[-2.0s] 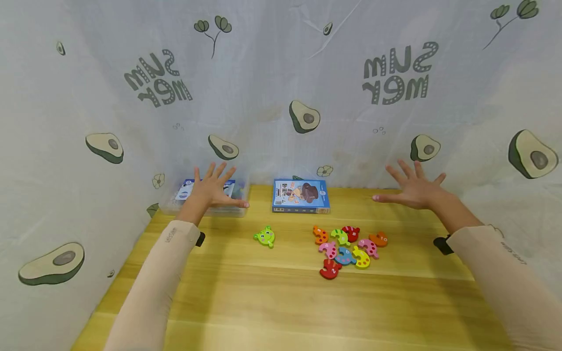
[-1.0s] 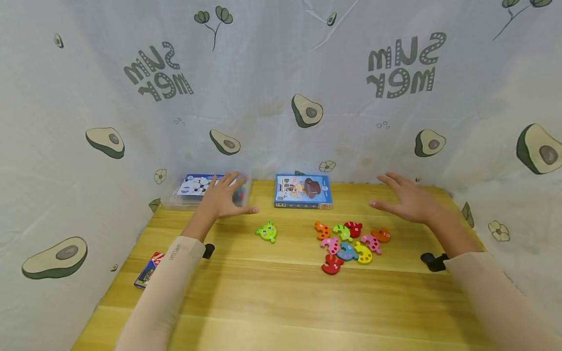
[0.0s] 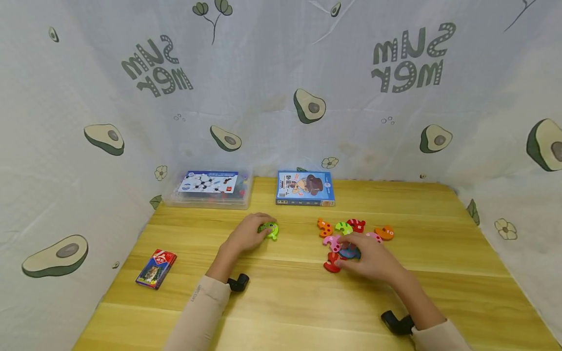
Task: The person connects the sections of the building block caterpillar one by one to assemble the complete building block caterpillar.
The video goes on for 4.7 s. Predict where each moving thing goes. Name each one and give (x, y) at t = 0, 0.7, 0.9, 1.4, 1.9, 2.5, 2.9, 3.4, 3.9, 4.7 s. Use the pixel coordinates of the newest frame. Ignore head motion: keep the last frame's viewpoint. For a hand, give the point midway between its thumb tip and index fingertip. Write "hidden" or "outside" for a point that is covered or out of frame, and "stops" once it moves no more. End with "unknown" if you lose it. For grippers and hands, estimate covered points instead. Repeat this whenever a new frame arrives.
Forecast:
red caterpillar block: (333, 263) (325, 268) (318, 265) (294, 243) (286, 242) stops
left hand: (285, 226) (286, 228) (286, 228) (286, 229) (286, 229) (285, 229) (285, 228) (287, 230) (290, 231) (293, 235)
right hand: (348, 255) (333, 271) (326, 266) (300, 246) (291, 244) (289, 242) (289, 241) (299, 238) (331, 229) (324, 231)

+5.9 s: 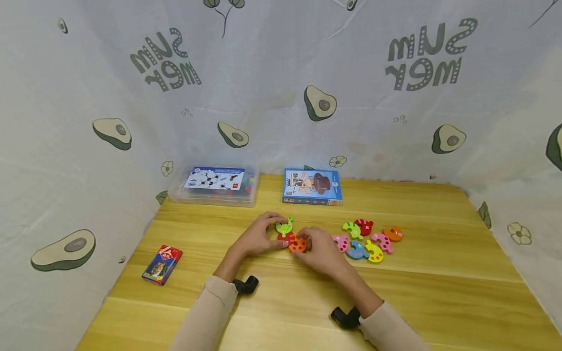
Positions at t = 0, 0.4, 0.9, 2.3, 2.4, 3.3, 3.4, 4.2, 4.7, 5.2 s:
pink dotted caterpillar block: (342, 243) (342, 243) (342, 243) (339, 244) (339, 244) (317, 235) (314, 235) (304, 239) stops
right hand: (304, 248) (304, 248) (305, 249) (347, 246) (347, 245) (324, 238) (321, 238) (311, 243) (320, 241) (348, 238)

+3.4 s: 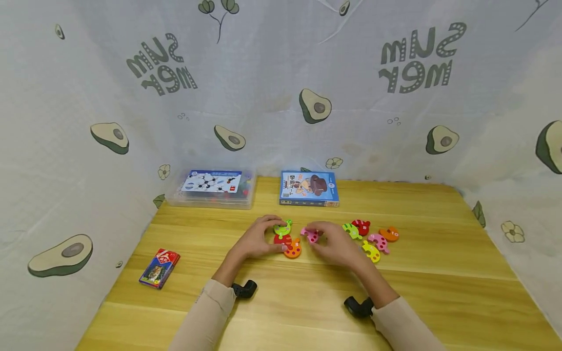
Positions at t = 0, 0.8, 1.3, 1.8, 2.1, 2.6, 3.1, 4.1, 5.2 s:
green striped caterpillar block: (351, 230) (351, 230) (351, 230) (351, 231) (351, 232) (348, 231) (336, 234) (318, 228) (309, 233)
right hand: (318, 239) (308, 244) (317, 242) (345, 239) (358, 237) (357, 236) (345, 239) (328, 233) (319, 237)

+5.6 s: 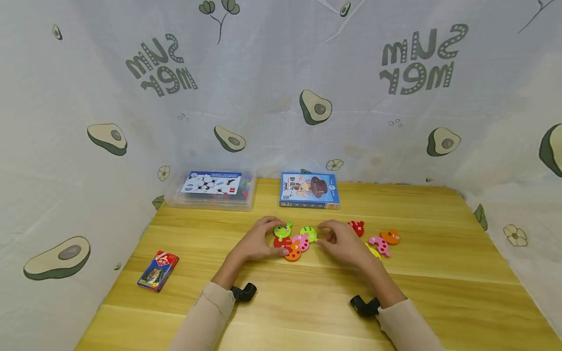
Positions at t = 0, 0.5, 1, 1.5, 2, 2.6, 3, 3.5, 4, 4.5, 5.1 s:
blue caterpillar block: (352, 257) (352, 257) (356, 254) (356, 255) (349, 251) (329, 244) (323, 243) stops
right hand: (328, 238) (353, 246) (360, 253) (360, 256) (353, 252) (336, 245) (330, 244) (329, 245) (328, 246) (328, 247) (362, 248)

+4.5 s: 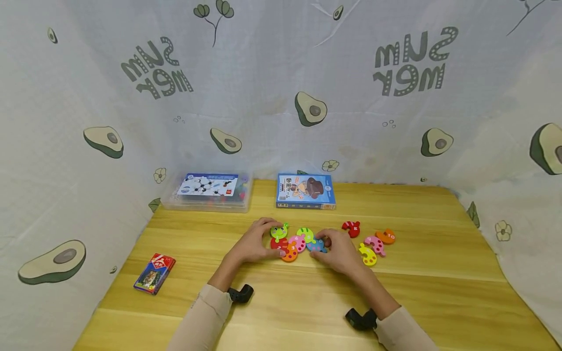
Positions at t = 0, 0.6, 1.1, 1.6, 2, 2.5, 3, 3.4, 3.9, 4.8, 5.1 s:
yellow dotted caterpillar block: hidden (364, 251) (367, 256) (363, 256) (352, 256) (349, 253) (336, 250) (328, 251) stops
right hand: (324, 247) (358, 248) (376, 261) (370, 258) (360, 259) (357, 256) (344, 253) (336, 253) (334, 255) (362, 231) (362, 231)

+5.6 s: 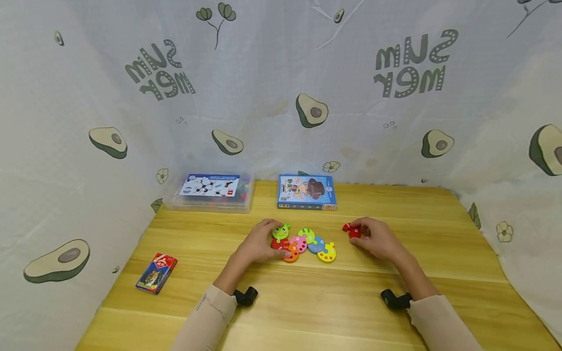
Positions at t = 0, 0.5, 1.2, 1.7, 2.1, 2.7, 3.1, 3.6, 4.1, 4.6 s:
red striped caterpillar block: (352, 231) (347, 233) (333, 237) stops
pink dotted caterpillar block: (374, 241) (374, 241) (374, 241) (374, 241) (374, 241) (374, 242) (374, 243) (368, 244) (363, 241) (359, 233)
right hand: (362, 235) (357, 238) (343, 242) (341, 244) (341, 245) (366, 241) (383, 247) (377, 250) (372, 245) (368, 236)

